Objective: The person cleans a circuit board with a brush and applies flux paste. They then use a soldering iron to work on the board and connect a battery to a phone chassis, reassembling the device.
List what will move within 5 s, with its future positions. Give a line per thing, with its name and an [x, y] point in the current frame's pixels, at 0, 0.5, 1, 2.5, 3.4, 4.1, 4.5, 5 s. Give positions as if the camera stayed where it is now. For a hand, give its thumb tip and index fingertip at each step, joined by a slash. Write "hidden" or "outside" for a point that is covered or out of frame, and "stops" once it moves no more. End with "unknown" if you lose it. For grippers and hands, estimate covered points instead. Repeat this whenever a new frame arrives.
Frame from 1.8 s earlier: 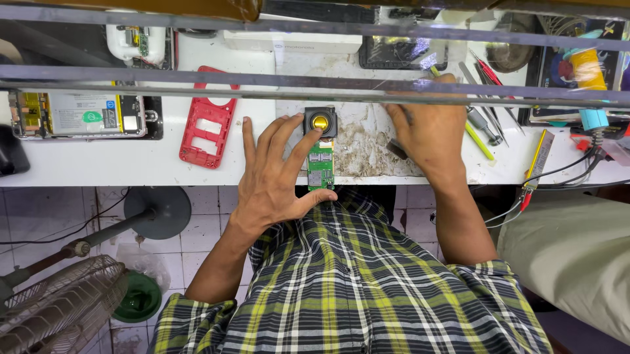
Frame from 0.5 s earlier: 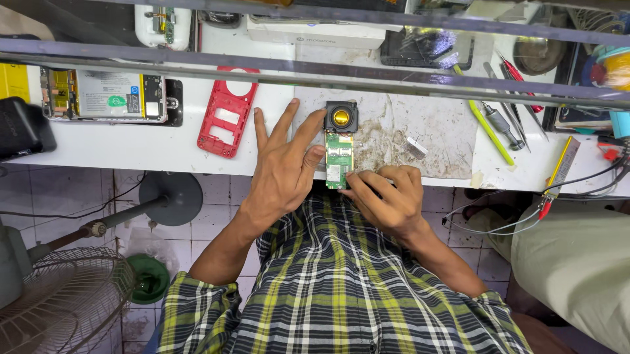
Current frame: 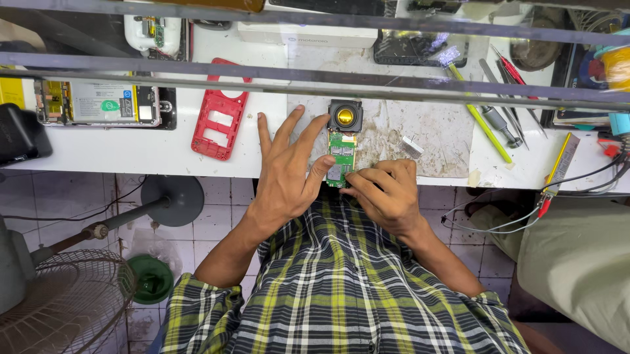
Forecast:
small metal razor blade: [411, 148] [406, 145] [437, 141] [400, 148] [373, 158] [361, 164] stops
left hand: [336, 158]/[325, 116] [337, 172]/[322, 125] [348, 193]/[335, 136] [346, 201]/[349, 139] [350, 196]/[351, 148] [349, 197]/[348, 147] stops
right hand: [343, 190]/[350, 176] [405, 155]/[409, 150] [439, 149]/[449, 142] [411, 159]/[411, 154] [381, 159]/[384, 151] [371, 169]/[372, 159] stops

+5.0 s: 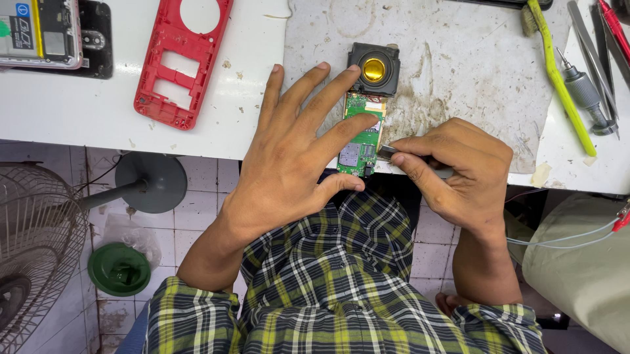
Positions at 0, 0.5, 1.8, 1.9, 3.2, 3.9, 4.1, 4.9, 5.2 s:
small metal razor blade: [386, 153] [396, 141] [434, 125] [438, 125] [429, 127] [375, 172] [378, 169] [375, 169] [374, 181]
right hand: [396, 157]/[400, 142] [402, 149]/[407, 144] [447, 128]/[448, 126] [453, 126]/[452, 125] [442, 127]/[447, 122] [385, 180]/[387, 171] [387, 172]/[392, 160] [384, 175]/[389, 165] [384, 179]/[389, 169]

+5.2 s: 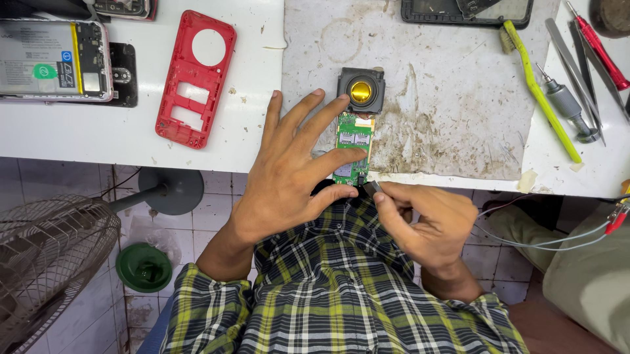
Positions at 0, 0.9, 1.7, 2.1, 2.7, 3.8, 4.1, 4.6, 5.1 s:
small metal razor blade: [372, 189] [375, 179] [381, 177] [375, 181] [381, 174] [378, 167] [379, 165] [383, 166] [430, 142]
left hand: [359, 198]/[358, 159] [359, 195]/[359, 155] [360, 195]/[358, 156] [360, 195]/[359, 157] [360, 196]/[361, 156] [361, 193]/[362, 153] [360, 194]/[361, 154] [363, 193]/[365, 153] [364, 193]/[369, 149]
right hand: [381, 187]/[386, 178] [382, 178]/[386, 173] [389, 176]/[393, 172] [383, 181]/[387, 180] [386, 175]/[392, 172] [384, 168]/[391, 162] [387, 166]/[394, 159] [394, 165]/[400, 155] [444, 137]/[451, 127]

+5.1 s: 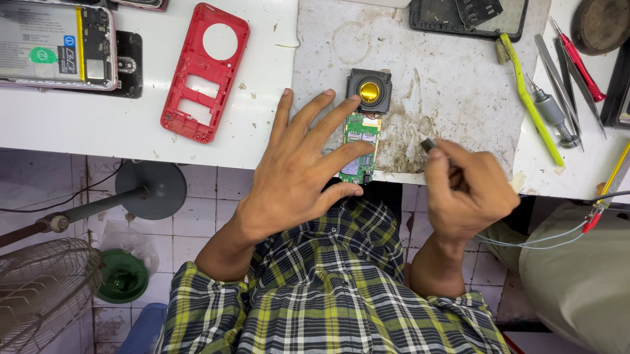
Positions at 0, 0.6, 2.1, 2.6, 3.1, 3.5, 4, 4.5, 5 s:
green circuit board with black speaker: [363, 127] [361, 126] [368, 126] [356, 128] [343, 126] [343, 127] [354, 118] [372, 115] [371, 109]
small metal razor blade: [428, 146] [452, 137] stops
yellow-green toothbrush: [527, 100] [521, 89] [442, 193] [499, 110] [506, 119] [514, 119] stops
left hand: [363, 194]/[369, 151] [365, 197]/[367, 144] [367, 193]/[370, 145] [359, 199]/[362, 146] [348, 197]/[347, 150] [314, 201]/[310, 196] [312, 190]/[332, 170] [340, 110]/[368, 86] [361, 127]/[360, 74]
right hand: [439, 143]/[445, 133] [523, 116]/[542, 100] [453, 197]/[435, 177] [502, 137]/[503, 115] [482, 136]/[490, 117] [357, 208]/[353, 202] [368, 170]/[342, 179] [375, 163]/[350, 167] [370, 183]/[369, 179]

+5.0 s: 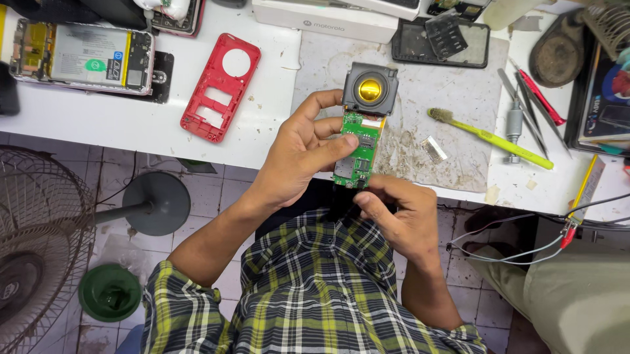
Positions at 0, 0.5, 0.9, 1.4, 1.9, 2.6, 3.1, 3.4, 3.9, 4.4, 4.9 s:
green circuit board with black speaker: [362, 128] [376, 156] [370, 153] [367, 158] [360, 162] [339, 141] [348, 143] [343, 142] stops
white drawer: hidden hidden hidden hidden hidden hidden hidden hidden hidden [143, 151] [128, 178]
left hand: [351, 139]/[352, 97] [362, 183]/[349, 128] [363, 180]/[350, 119] [361, 185]/[348, 124] [355, 186]/[352, 133] [339, 166]/[326, 103] [348, 167]/[330, 88] [347, 155]/[324, 83] [321, 146]/[307, 118] [171, 142]/[163, 141] [123, 203]/[129, 206]
right hand: [361, 195]/[360, 192] [378, 231]/[384, 207] [379, 231]/[382, 209] [378, 238]/[382, 215] [365, 238]/[380, 219] [377, 205]/[390, 196] [340, 206]/[360, 181] [341, 201]/[355, 182] [341, 204]/[359, 178] [336, 213]/[349, 191] [314, 221]/[320, 200]

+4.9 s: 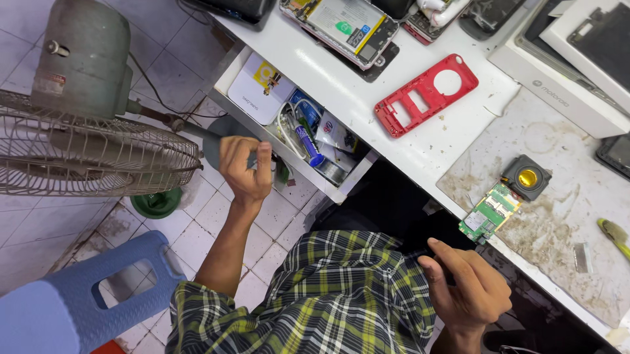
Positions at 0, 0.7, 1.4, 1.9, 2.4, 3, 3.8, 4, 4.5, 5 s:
flux paste tube with blue label: [306, 144] [298, 143] [447, 200] [485, 232] [495, 227] [506, 249] [493, 196] [491, 202] [515, 231] [511, 243]
round blue cap: [317, 160] [311, 156] [469, 204] [502, 238] [520, 234] [527, 246] [605, 196] stops
red precision screwdriver: outside outside outside outside outside outside outside outside [607, 348] [586, 312]
left hand: [268, 142]/[265, 145] [301, 154]/[309, 139] [445, 193]/[448, 194] [492, 232]/[484, 230] [496, 225]/[498, 221] [508, 241]/[504, 240] [483, 203]/[497, 177] [493, 214]/[505, 186] [507, 222]/[537, 211] [501, 228]/[532, 226]
right hand: [420, 254]/[436, 240] [437, 272]/[457, 258] [444, 221]/[481, 193] [511, 239]/[497, 220] [489, 222]/[518, 219] [558, 237]/[512, 242] outside outside [581, 348]/outside [539, 311]/[584, 330]

